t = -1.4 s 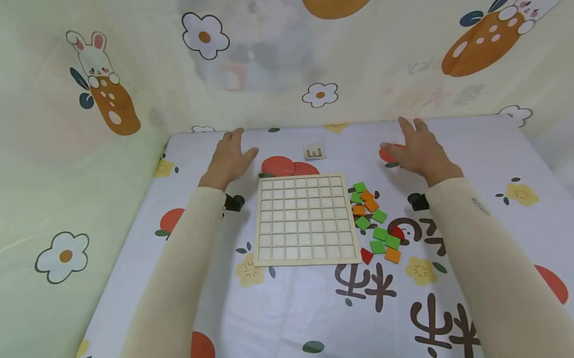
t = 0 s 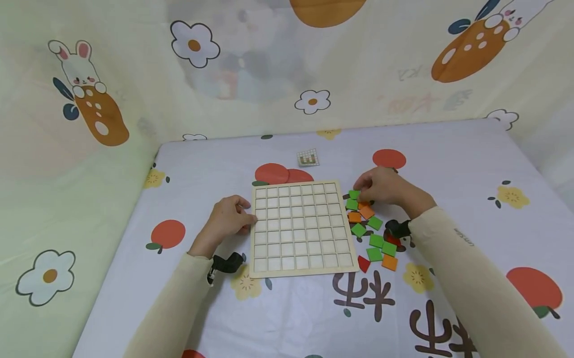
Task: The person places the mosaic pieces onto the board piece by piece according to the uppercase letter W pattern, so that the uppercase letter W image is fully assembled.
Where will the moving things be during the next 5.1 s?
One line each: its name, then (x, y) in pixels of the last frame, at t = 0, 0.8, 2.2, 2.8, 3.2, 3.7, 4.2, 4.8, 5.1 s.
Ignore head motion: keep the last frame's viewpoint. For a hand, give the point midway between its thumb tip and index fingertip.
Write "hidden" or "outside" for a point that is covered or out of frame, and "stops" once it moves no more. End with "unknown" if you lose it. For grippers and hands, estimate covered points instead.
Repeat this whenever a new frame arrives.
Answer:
green square tile: (354, 194) (350, 194) (352, 191) (342, 191) (333, 199) (327, 208) stops
right hand: (364, 194) (357, 192) (360, 192) (350, 192) (341, 201) (336, 208) stops

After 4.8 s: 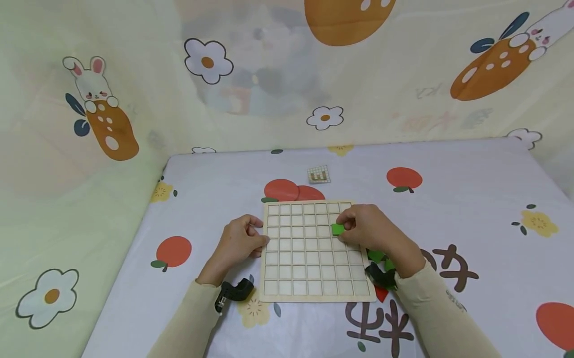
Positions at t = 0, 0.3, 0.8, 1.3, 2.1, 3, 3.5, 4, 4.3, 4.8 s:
orange square tile: hidden hidden hidden hidden (380, 231) (372, 228) (358, 233) (345, 238) (342, 239) (340, 241)
right hand: (345, 229) (345, 229) (345, 228) (359, 213) (383, 231) (375, 231) (363, 236) (352, 240) stops

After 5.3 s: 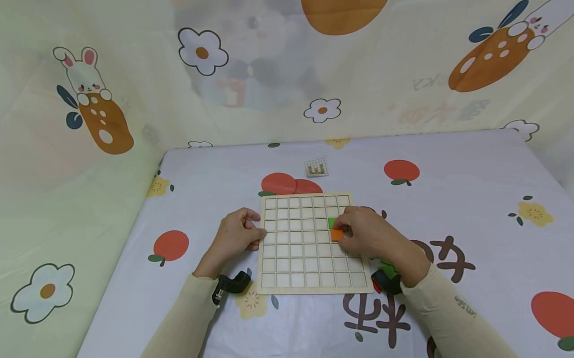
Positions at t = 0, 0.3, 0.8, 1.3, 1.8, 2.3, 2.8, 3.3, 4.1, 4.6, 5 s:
green square tile: hidden hidden hidden hidden hidden (389, 238) (385, 237) (380, 235) (377, 233) (368, 235) (344, 242)
right hand: (346, 235) (346, 235) (346, 234) (366, 225) (382, 229) (393, 240) (391, 238) (387, 229) (384, 232) (375, 236) (353, 243)

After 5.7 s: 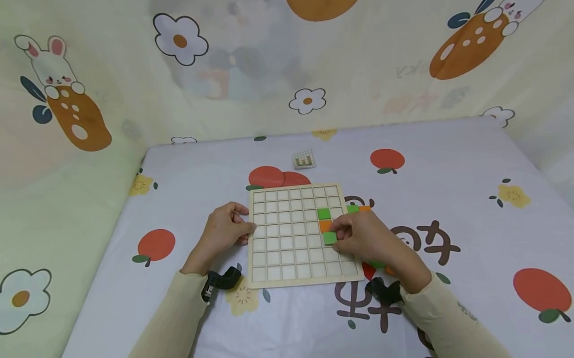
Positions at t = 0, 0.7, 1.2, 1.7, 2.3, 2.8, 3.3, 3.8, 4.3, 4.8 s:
red quarter-circle tile: (369, 271) (369, 271) (369, 271) (369, 271) (369, 271) (369, 272) (369, 272) (367, 272) (351, 260) (349, 258)
right hand: (340, 238) (338, 238) (337, 236) (351, 234) (374, 268) (372, 273) (376, 274) (372, 271) (359, 255) (356, 253)

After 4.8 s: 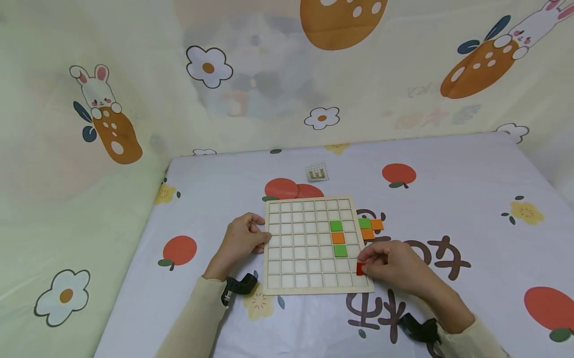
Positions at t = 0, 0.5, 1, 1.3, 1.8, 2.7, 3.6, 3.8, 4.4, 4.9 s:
red quarter-circle tile: (361, 268) (353, 263) (346, 262) stops
right hand: (367, 263) (361, 257) (353, 256) (351, 256) (351, 256) (385, 221) (384, 225) (383, 223) (383, 225) (377, 222)

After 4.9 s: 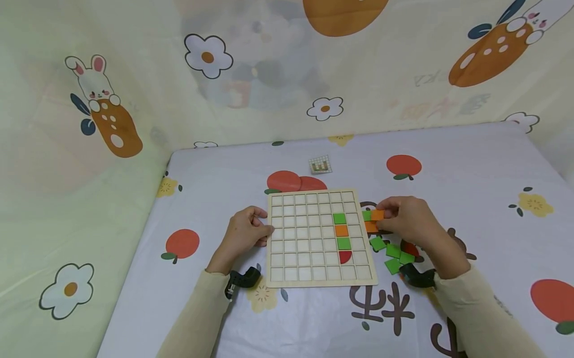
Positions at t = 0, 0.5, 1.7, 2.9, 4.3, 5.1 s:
orange square tile: (378, 215) (341, 221) (316, 230) stops
right hand: (381, 216) (349, 222) (326, 231) (325, 230) (375, 213) (375, 212)

